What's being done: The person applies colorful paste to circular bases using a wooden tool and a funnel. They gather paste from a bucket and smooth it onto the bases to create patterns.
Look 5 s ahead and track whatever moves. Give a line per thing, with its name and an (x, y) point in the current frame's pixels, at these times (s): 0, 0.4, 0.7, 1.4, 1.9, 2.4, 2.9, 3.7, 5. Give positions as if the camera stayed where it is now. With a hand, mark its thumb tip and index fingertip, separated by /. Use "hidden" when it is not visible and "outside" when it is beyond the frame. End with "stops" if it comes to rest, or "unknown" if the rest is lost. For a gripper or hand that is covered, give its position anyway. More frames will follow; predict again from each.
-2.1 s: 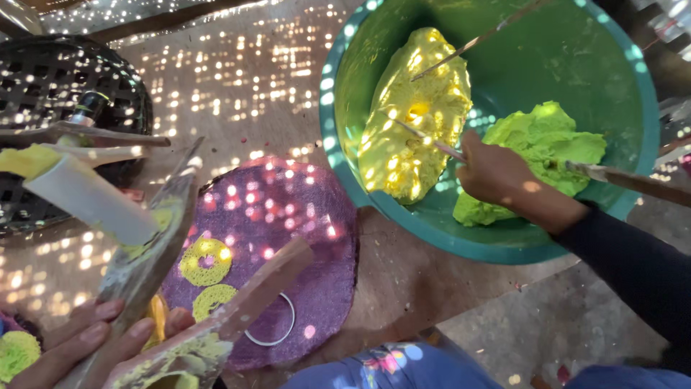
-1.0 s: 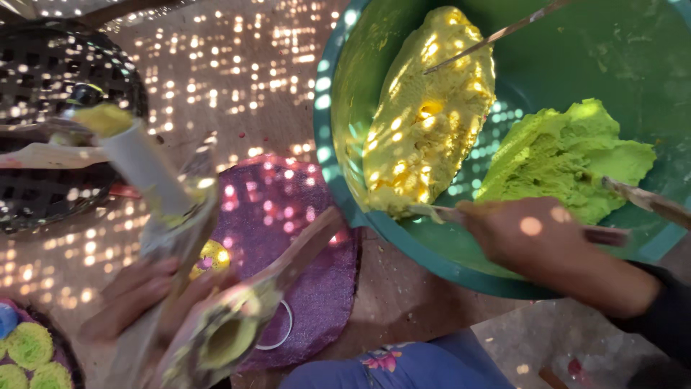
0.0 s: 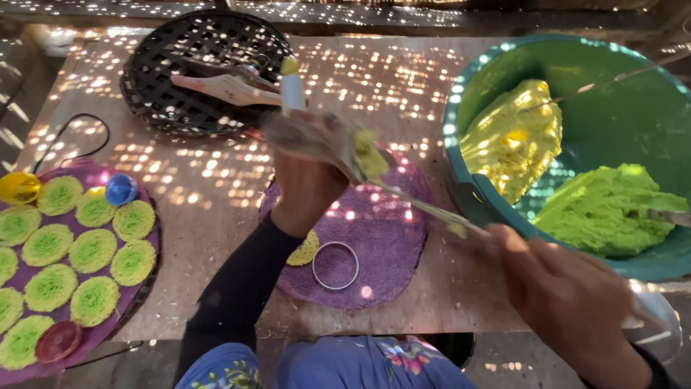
wooden press handle with brass barrel: (345, 151) (355, 158) (362, 173) (238, 178) (316, 155) (354, 244) (363, 288) (387, 218) (300, 264)
wooden press handle with white plunger: (296, 117) (311, 132) (323, 140) (364, 196) (432, 253) (464, 242) (393, 269) (424, 212) (320, 242)
wooden-handled spatula with yellow paste: (475, 229) (432, 235) (431, 211) (565, 186) (555, 180) (555, 180) (555, 180) (555, 180) hidden
round purple mesh tray with yellow rings: (345, 229) (345, 229) (345, 229) (345, 229) (345, 229) (345, 229) (345, 229) (350, 230) (327, 229)
left hand: (367, 155)/(348, 129) (378, 157)/(338, 131) (362, 141)/(333, 129) (286, 182)/(285, 162) (351, 162)/(348, 143) (380, 257)/(366, 231) (385, 315)/(373, 281) (270, 215)/(261, 217) (188, 210)/(222, 230)
right hand: (511, 256)/(497, 227) (447, 253)/(450, 237) (446, 229)/(444, 216) (538, 172)/(544, 172) (459, 247)/(420, 242) (443, 285)/(469, 208) (392, 327)/(406, 250) (429, 275)/(401, 262) (380, 258)/(385, 263)

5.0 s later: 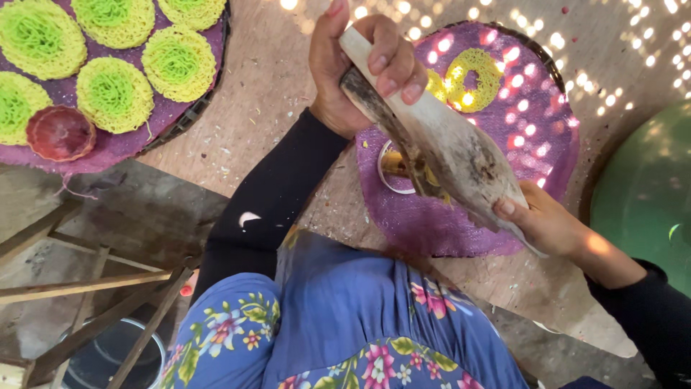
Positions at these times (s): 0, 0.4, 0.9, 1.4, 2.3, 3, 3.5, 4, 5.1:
wooden press handle with brass barrel: (419, 164) (433, 173) (403, 156) (454, 164) (370, 132) (358, 124) (357, 118) (482, 186) (445, 201)
wooden press handle with white plunger: (464, 157) (477, 161) (444, 144) (504, 158) (419, 93) (394, 72) (388, 65) (535, 175) (487, 194)
metal ring mold: (404, 168) (404, 168) (404, 168) (404, 168) hidden (402, 155) (440, 202) (405, 189) (405, 189)
left hand: outside/(367, 67) (366, 23)/(383, 77) outside/(344, 50) (372, 43)/(449, 54) (421, 147)/(412, 101) (414, 137)/(393, 82) (411, 130)/(394, 88) (469, 224)/(494, 173) (352, 42)/(434, 101)
right hand: (502, 206)/(479, 199) (514, 210)/(509, 226) (472, 196)/(474, 199) (522, 213)/(525, 218) (394, 184)/(390, 167) (397, 189)/(411, 142) (425, 229)/(465, 172) (489, 264)/(486, 234) (517, 240)/(482, 240)

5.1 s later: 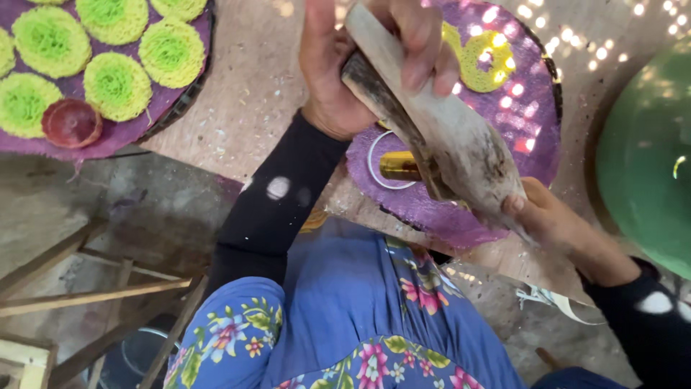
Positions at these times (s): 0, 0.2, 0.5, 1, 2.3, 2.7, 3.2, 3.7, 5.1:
wooden press handle with brass barrel: (430, 164) (412, 164) (398, 162) (406, 154) (400, 145) (337, 106) (334, 116) (411, 121) outside
wooden press handle with white plunger: (470, 151) (445, 145) (429, 142) (447, 142) (439, 112) (359, 64) (352, 74) (467, 162) outside
metal ring mold: (395, 161) (395, 161) (395, 161) (395, 161) (395, 161) (398, 153) (456, 114) (497, 97) (497, 97)
left hand: outside/(394, 52) (294, 13)/(341, 77) (289, 21)/(326, 79) (318, 37)/(342, 81) (439, 152)/(444, 108) (399, 111)/(380, 68) (388, 102)/(376, 76) (501, 145)/(515, 118) outside
right hand: (513, 202)/(481, 210) (486, 185)/(477, 206) (470, 178)/(468, 199) (485, 177)/(512, 207) (498, 166)/(477, 168) (383, 184)/(419, 126) (435, 137)/(486, 88) outside/(634, 91) outside

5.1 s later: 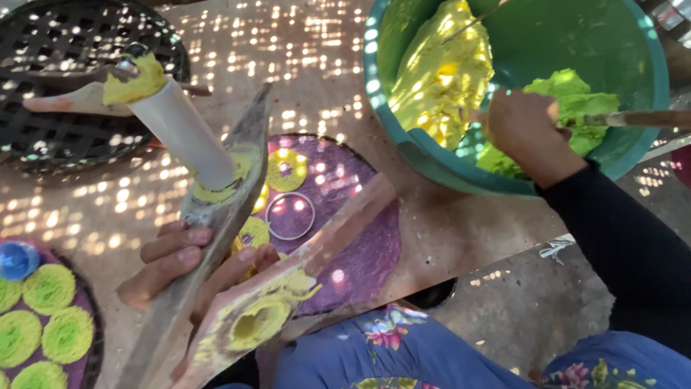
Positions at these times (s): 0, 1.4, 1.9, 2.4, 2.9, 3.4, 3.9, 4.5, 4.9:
wooden press handle with brass barrel: (257, 316) (277, 259) (299, 210) (280, 182) (278, 199) (261, 190) (212, 196) (205, 223) (284, 242)
wooden press handle with white plunger: (221, 194) (222, 170) (227, 165) (230, 160) (190, 173) (203, 163) (176, 161) (303, 279) (392, 189)
wooden-handled spatula with yellow paste: (502, 121) (490, 188) (487, 139) (412, 162) (334, 193) (377, 194) (449, 166) (497, 122) (497, 122)
left hand: (282, 248)/(249, 248) (258, 236)/(241, 210) (289, 186)/(251, 180) (327, 157)/(279, 146) (277, 178)/(249, 179) (291, 189)/(272, 159) (264, 196)/(236, 172) (255, 186)/(251, 170) (298, 247)/(277, 226)
right hand: (467, 114)/(496, 110) (508, 195)/(485, 181) (520, 151)/(518, 141) (435, 180)/(430, 167) (361, 210)/(335, 192) (399, 219)/(380, 197) (466, 186)/(481, 191) (330, 238)/(262, 297) (380, 232)/(379, 172)

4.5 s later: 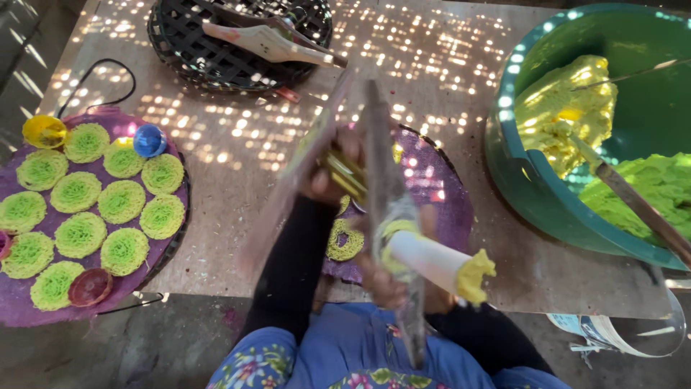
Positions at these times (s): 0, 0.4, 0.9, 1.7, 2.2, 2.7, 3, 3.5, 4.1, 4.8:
wooden press handle with brass barrel: (313, 157) (365, 206) (365, 218) (376, 261) (457, 213) (475, 220) (443, 212) (421, 211) (346, 218) (336, 238)
wooden press handle with white plunger: (394, 232) (495, 193) (472, 204) (409, 245) (515, 211) (528, 226) (492, 208) (462, 202) (377, 196) (356, 221)
round purple mesh tray with yellow rings: (389, 207) (389, 207) (389, 207) (389, 207) (373, 210) (382, 209) (376, 196) (357, 200) (323, 222) (323, 222)
left hand: (371, 141)/(370, 128) (375, 217)/(366, 188) (377, 227)/(372, 199) (401, 282)/(397, 254) (357, 110)/(354, 94) (347, 121)/(343, 117) (291, 155)/(286, 154) (274, 212)/(263, 205) (229, 139)/(282, 109) (235, 162)/(263, 190)
right hand: (432, 207)/(354, 232) (467, 229)/(486, 174) (440, 248)/(477, 179) (401, 292)/(425, 219) (501, 285)/(445, 252) (511, 291)/(461, 264) (488, 277)/(436, 262) (465, 272)/(427, 262) (434, 255)/(414, 259) (416, 243)/(419, 255)

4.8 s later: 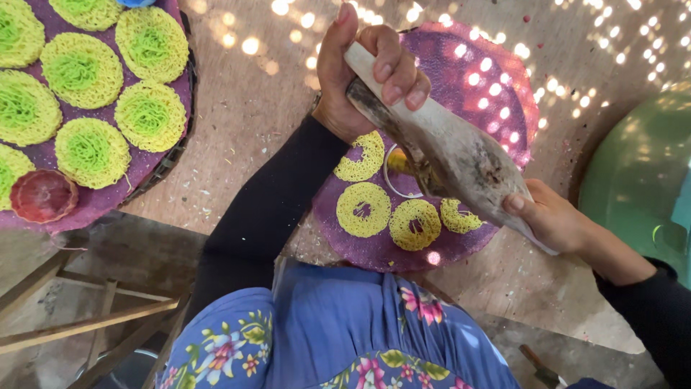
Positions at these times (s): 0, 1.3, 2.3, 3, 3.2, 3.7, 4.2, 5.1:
wooden press handle with brass barrel: (426, 168) (410, 161) (370, 139) (342, 125) (340, 124) (335, 126) (417, 169) (461, 226)
wooden press handle with white plunger: (464, 157) (440, 142) (418, 91) (376, 68) (374, 66) (354, 64) (443, 127) (493, 215)
metal ring mold: (409, 171) (409, 171) (413, 158) (461, 126) stops
round purple mesh tray with yellow rings: (423, 149) (423, 149) (423, 149) (423, 149) (418, 142) (450, 150) (444, 150) (450, 188)
left hand: (338, 5)/(370, 73) (313, 9)/(335, 60) (415, 149)/(400, 97) (401, 138)/(381, 85) (397, 133)/(382, 92) (388, 131)/(375, 93) (451, 189)/(445, 147) (388, 79)/(413, 131)
right hand: (512, 200)/(487, 201) (478, 184)/(483, 203) (397, 183)/(402, 140) (477, 131)/(512, 88) (512, 107)/(525, 86) (547, 153)/(535, 138) (474, 263)/(458, 257) (518, 234)/(492, 260)

